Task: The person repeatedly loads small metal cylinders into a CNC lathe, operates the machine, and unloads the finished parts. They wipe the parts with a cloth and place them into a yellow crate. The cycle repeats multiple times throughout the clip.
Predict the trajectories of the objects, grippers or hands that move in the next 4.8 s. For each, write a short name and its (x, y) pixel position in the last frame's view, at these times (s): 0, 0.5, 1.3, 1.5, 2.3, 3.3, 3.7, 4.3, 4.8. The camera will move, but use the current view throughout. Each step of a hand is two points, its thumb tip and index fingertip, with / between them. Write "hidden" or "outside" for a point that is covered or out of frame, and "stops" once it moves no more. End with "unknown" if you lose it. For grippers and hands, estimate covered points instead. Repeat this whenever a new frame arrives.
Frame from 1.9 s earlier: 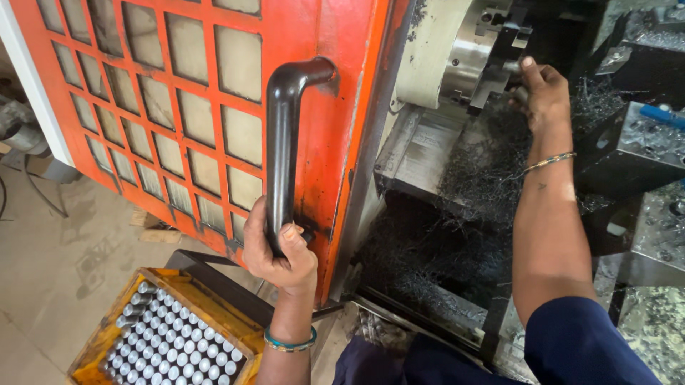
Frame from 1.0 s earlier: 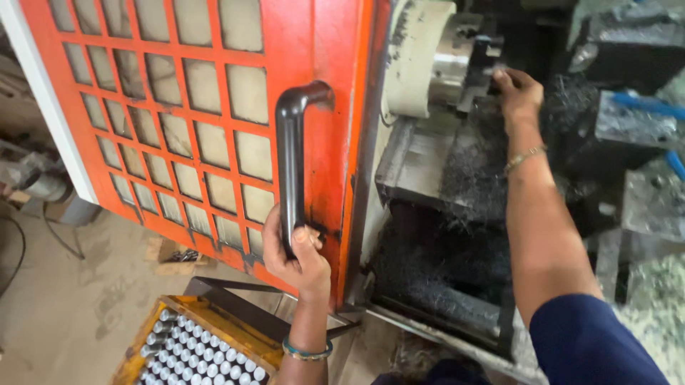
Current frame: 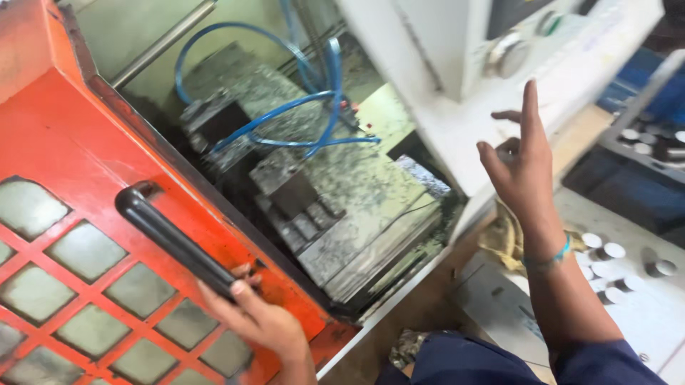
orange sliding lathe door with grid window: (96, 283) (172, 209) (283, 359) stops
shiny machined metal cylinder: (507, 152) (514, 151) (524, 151) (485, 187) (359, 321) outside outside outside outside
left hand: (236, 282)/(202, 268) (416, 195)/(350, 167) (503, 216)/(476, 186) (481, 216)/(471, 193) (376, 322)/(337, 305) outside outside outside outside
right hand: (482, 149)/(532, 88) (519, 99)/(553, 29) (514, 136)/(512, 103) (476, 175)/(466, 150) (380, 311)/(348, 296) outside outside outside outside

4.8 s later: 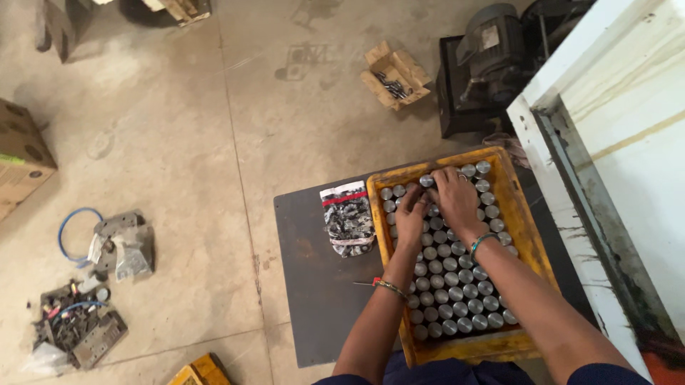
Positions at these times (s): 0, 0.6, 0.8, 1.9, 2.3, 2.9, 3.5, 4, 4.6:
left hand: (422, 198)/(417, 184) (410, 201)/(412, 188) (407, 205)/(409, 191) (490, 318)/(495, 299) (548, 381)/(558, 365) outside outside outside outside
right hand: (430, 190)/(434, 176) (471, 199)/(464, 178) (473, 202)/(465, 184) outside/(610, 359) unknown

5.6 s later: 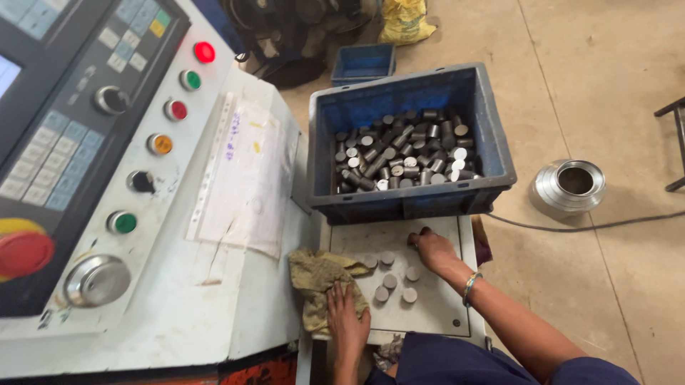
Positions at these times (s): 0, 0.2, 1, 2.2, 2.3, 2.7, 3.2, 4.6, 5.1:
dark steel cylinder blank: (414, 240) (405, 247) (354, 284) (338, 283) (338, 284) (333, 290) (320, 299) (301, 328) (278, 355)
left hand: (366, 310)/(348, 283) (363, 303)/(350, 281) (363, 295)/(350, 277) (340, 291)/(339, 276) (339, 291)/(338, 275) (339, 293)/(339, 277) (334, 299)/(327, 290) (307, 324)/(311, 310) (285, 349)/(295, 338)
right hand: (415, 244)/(409, 241) (403, 251)/(398, 242) (359, 286)/(350, 269) (348, 284)/(337, 263) (347, 288)/(337, 265) (347, 299)/(330, 270) (336, 308)/(319, 283) (313, 337)/(296, 312) (286, 365)/(272, 343)

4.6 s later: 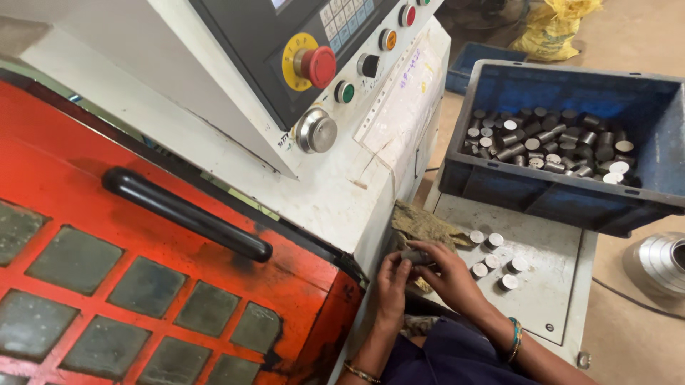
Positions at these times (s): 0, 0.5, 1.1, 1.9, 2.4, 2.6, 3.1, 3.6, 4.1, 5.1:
dark steel cylinder blank: (413, 257) (377, 275) (381, 273) (382, 293) (392, 283) (392, 278) stops
left hand: (405, 261)/(408, 253) (367, 279)/(375, 274) (381, 280)/(374, 265) (379, 306)/(368, 291) (391, 295)/(378, 283) (389, 291)/(379, 280) (388, 287)/(385, 282) (389, 289)/(378, 280) stops
right hand: (418, 271)/(410, 243) (380, 286)/(374, 262) (389, 286)/(373, 260) (389, 305)/(376, 282) (401, 293)/(385, 272) (402, 288)/(385, 267) (405, 289)/(384, 264) (402, 289)/(381, 266) stops

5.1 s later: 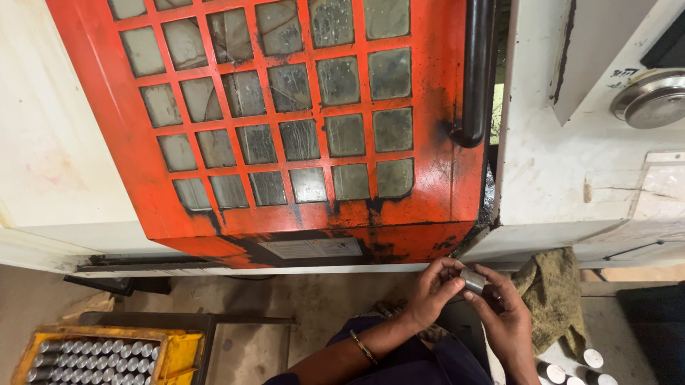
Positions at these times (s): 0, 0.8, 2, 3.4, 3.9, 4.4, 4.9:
orange sliding lathe door with grid window: (283, 89) (283, 89) (283, 89) (283, 89) (283, 89) (277, 91) (265, 97)
dark steel cylinder blank: (472, 280) (471, 279) (469, 280) (470, 282) (468, 258) (485, 251) (449, 282)
left hand: (460, 281)/(463, 271) (460, 280)/(463, 268) (457, 281)/(460, 270) (457, 284)/(461, 272) (448, 257)/(452, 241) (492, 109)/(496, 105) (485, 118)/(485, 118)
right hand: (467, 298)/(477, 270) (467, 294)/(478, 267) (465, 296)/(476, 269) (466, 298)/(477, 270) (466, 275)/(478, 247) (477, 265)/(494, 236) (438, 294)/(459, 267)

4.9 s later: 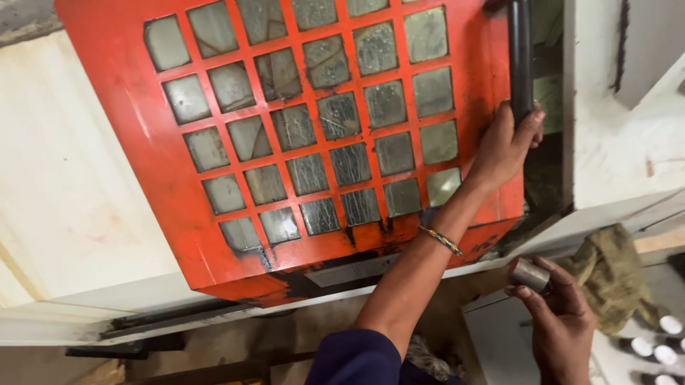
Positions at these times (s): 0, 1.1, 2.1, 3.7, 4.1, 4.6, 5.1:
orange sliding lathe door with grid window: (326, 120) (51, 186) (88, 142) stops
dark steel cylinder blank: (530, 275) (345, 160) hidden hidden hidden (305, 81) (305, 80)
left hand: (538, 113)/(533, 114) (212, 197)/(202, 191) (197, 218)/(174, 211) (206, 207)/(183, 199) (213, 201)/(193, 196) (200, 214)/(178, 207) (200, 215)/(176, 207)
right hand: (522, 289)/(536, 259) (344, 163)/(345, 154) (298, 67)/(302, 78) (309, 67)/(315, 76) (311, 72)/(314, 75) (308, 78)/(310, 79) (308, 77)/(309, 80)

